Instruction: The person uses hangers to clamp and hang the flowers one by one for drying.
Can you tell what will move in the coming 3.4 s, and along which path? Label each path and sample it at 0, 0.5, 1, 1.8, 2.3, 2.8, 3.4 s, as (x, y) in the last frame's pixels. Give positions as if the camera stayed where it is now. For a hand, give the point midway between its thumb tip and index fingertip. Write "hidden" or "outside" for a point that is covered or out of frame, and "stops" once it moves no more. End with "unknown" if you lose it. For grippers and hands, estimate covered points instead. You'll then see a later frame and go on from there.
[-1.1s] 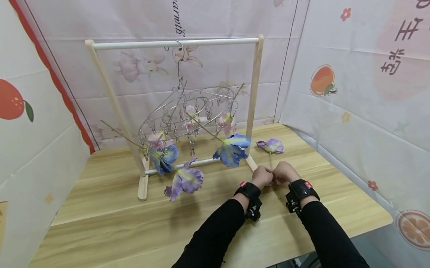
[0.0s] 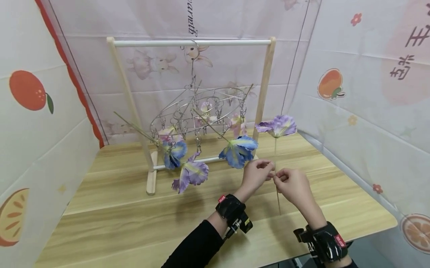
purple artificial flower: (277, 127) (275, 131) (285, 146) (253, 169) (218, 210) (202, 222) (177, 219)
left hand: (271, 162) (268, 169) (267, 184) (239, 182) (201, 175) (182, 179) (152, 179)
right hand: (272, 179) (270, 177) (277, 163) (252, 183) (208, 193) (189, 200) (170, 147)

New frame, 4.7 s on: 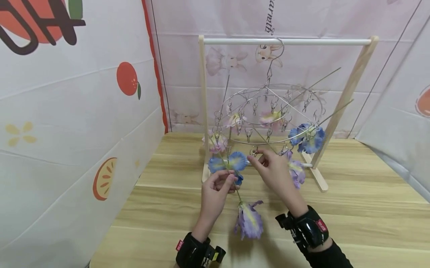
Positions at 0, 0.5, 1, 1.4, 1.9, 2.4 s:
purple artificial flower: (249, 220) (254, 219) (250, 207) (254, 200) (257, 197) (247, 198)
left hand: (232, 174) (237, 174) (236, 168) (236, 158) (235, 156) (235, 152)

